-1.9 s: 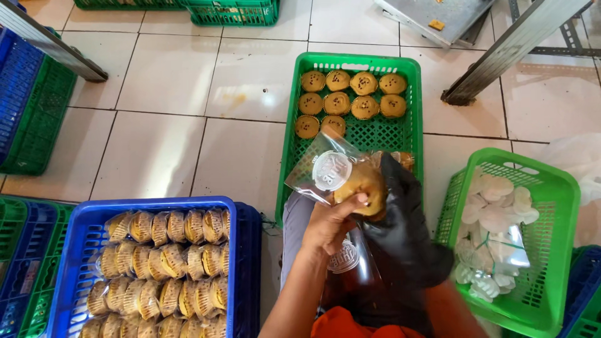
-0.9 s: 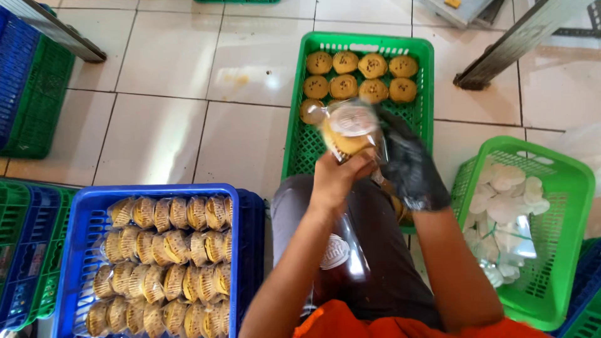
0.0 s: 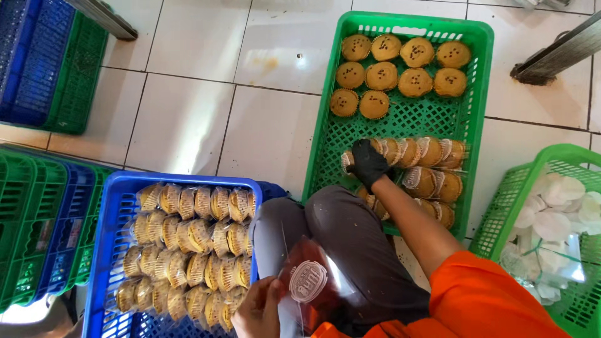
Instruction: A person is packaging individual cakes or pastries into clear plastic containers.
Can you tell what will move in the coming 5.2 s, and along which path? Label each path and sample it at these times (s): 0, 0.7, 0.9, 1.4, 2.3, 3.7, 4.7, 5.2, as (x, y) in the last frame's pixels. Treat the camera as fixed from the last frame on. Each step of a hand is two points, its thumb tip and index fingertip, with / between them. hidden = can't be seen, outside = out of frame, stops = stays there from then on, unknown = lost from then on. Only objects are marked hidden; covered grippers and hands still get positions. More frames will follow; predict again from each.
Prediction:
round chocolate-chip cake in paper cup: (374, 104) (374, 104) (374, 104) (374, 104) (373, 102) (396, 115) (401, 120) (400, 135)
clear plastic bag with white logo: (307, 281) (348, 250) (349, 270) (348, 248) (319, 104) (343, 99) (371, 92) (387, 97)
left hand: (277, 282)/(277, 280) (315, 231)/(312, 233) (334, 282)/(329, 265) (322, 269)/(308, 244) (316, 124)/(320, 127) (345, 109)/(351, 112) (405, 121)/(389, 130) (403, 126)/(396, 122)
right hand: (346, 170)/(353, 149) (356, 215)/(354, 199) (361, 232)/(349, 212) (356, 222)/(349, 206) (364, 124)/(394, 89) (383, 131)/(418, 91) (386, 142)/(423, 108) (386, 154)/(411, 101)

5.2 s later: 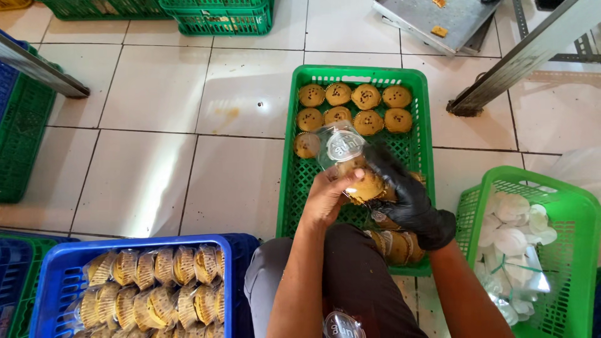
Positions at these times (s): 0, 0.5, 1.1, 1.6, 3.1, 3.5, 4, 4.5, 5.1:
round chocolate-chip cake in paper cup: (362, 182) (354, 170) (361, 160) (373, 215) (367, 214) stops
clear plastic bag with white logo: (344, 150) (351, 156) (359, 154) (371, 215) (365, 214) stops
round chocolate-chip cake in paper cup: (306, 145) (306, 145) (306, 145) (306, 145) (306, 145) (306, 145) (306, 145) (304, 143) (361, 155)
clear plastic bag with white logo: (344, 327) (344, 327) (344, 327) (344, 327) (293, 330) (359, 249) (307, 151) (276, 162) (298, 159)
left hand: (363, 171)/(356, 166) (371, 179)/(363, 173) (385, 188)/(369, 183) (365, 179)/(359, 183) (270, 333)/(274, 325) (343, 238)/(346, 230) (305, 162)/(309, 164) (275, 164)/(278, 164) (290, 163)/(296, 162)
right hand: (352, 202)/(367, 150) (358, 182)/(375, 156) (361, 155)/(366, 138) (359, 212)/(376, 201) (453, 241)/(446, 227) (392, 243)/(387, 216) (368, 145)/(358, 144) (319, 150)/(313, 125) (344, 170)/(374, 136)

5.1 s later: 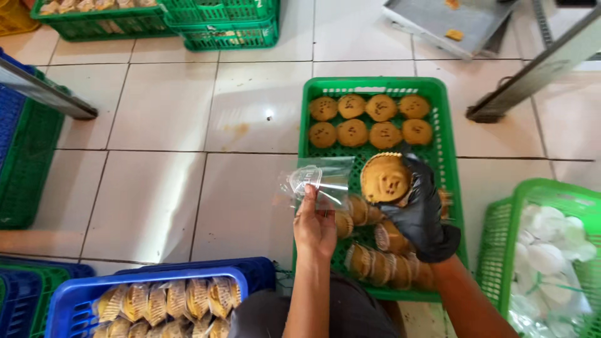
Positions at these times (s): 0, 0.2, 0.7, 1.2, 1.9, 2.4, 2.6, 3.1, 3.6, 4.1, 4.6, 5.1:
round chocolate-chip cake in paper cup: (385, 179) (388, 203) (396, 209) (394, 201) (380, 213) (375, 211) (371, 205) (342, 188) (331, 209) (323, 225) stops
clear plastic bag with white logo: (315, 183) (329, 182) (346, 185) (347, 192) (357, 197) (364, 192) (363, 196) (341, 186) (330, 207) (321, 225) stops
light green basket of plastic bags: (545, 263) (545, 263) (545, 263) (545, 263) (545, 263) (545, 263) (545, 263) (545, 263) (545, 263) (545, 263) (600, 287) (553, 283)
left hand: (307, 190)/(313, 188) (325, 191)/(331, 192) (354, 199)/(356, 201) (387, 213)/(376, 206) (388, 230)/(382, 212) (387, 207)/(379, 197) (384, 212)/(377, 212) (363, 198)/(352, 197) (319, 183)/(301, 184) (316, 187)/(309, 182) (341, 259)/(330, 244) (371, 241)/(356, 222)
right hand: (366, 196)/(398, 157) (376, 220)/(401, 179) (393, 229)/(410, 189) (385, 221)/(417, 191) (392, 250)/(411, 194) (381, 230)/(392, 197) (373, 222)/(383, 191) (344, 191)/(355, 170) (304, 222)/(305, 204) (479, 242)/(508, 223) (487, 323)/(485, 322) (545, 317)/(562, 326)

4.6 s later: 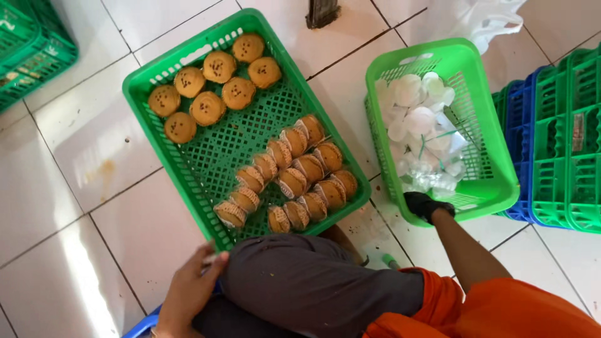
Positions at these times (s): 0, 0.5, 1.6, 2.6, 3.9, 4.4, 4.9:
stack of clear plastic bags: hidden (438, 170) (434, 158) (396, 122) (287, 313) (277, 295) (277, 295)
clear plastic bag with white logo: hidden hidden hidden hidden hidden (184, 252) (185, 115)
light green basket of plastic bags: (439, 131) (424, 137) stops
left hand: (222, 254)/(216, 243) (236, 223)/(224, 209) (246, 212)/(232, 201) (246, 207)/(233, 184) (233, 324)/(226, 324) (167, 243)/(179, 246) (195, 134)/(194, 117)
right hand: (401, 200)/(402, 198) (438, 166)/(452, 165) (441, 157)/(454, 152) (425, 133)/(429, 127) (313, 208)/(303, 187) (218, 217)/(175, 177) (214, 110)/(218, 110)

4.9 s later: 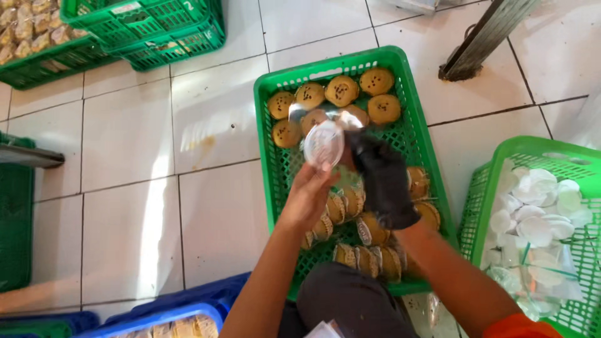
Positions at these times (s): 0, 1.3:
clear plastic bag with white logo: (324, 143) (285, 156)
round chocolate-chip cake in paper cup: (384, 109) (384, 121)
left hand: (331, 167)/(330, 147) (278, 155)/(286, 160)
right hand: (350, 146)/(354, 147) (367, 140)/(402, 100)

